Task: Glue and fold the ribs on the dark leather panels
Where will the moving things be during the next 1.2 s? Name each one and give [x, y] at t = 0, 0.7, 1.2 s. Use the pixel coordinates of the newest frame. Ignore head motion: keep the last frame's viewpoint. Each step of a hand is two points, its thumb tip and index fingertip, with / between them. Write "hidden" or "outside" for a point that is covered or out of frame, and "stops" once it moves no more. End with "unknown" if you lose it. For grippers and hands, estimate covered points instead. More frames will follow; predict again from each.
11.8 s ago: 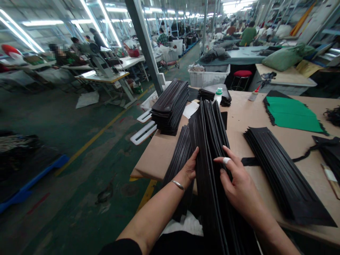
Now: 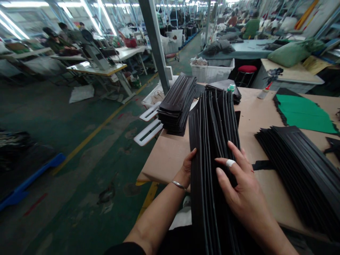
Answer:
bundle of dark ribbed leather panels: [217, 174] [213, 171] [205, 168]
right hand: [219, 171]/[215, 162] [208, 172]/[212, 166] [204, 168]/[208, 161]

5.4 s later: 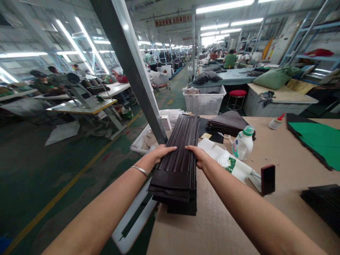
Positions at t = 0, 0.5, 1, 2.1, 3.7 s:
bundle of dark ribbed leather panels: [178, 152] [182, 155] [204, 194] outside outside

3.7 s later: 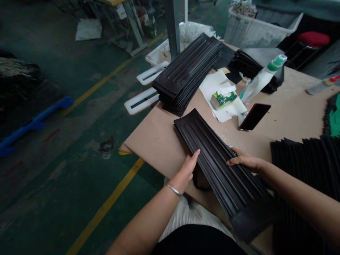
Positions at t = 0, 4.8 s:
bundle of dark ribbed leather panels: [220, 166] [201, 160]
right hand: [229, 162]/[223, 149] [211, 157]/[213, 145]

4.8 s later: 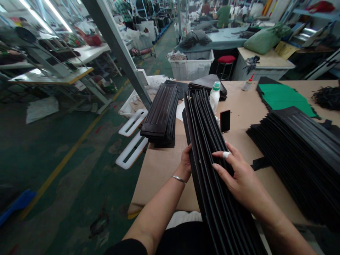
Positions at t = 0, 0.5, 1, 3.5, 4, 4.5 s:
bundle of dark ribbed leather panels: [212, 170] [213, 163] [212, 165] [199, 159] [206, 165] [221, 147]
right hand: [217, 165]/[213, 156] [218, 162]/[212, 156] [214, 160]/[209, 154] [167, 106]/[171, 104] [208, 152]/[211, 154] [231, 150]/[233, 143]

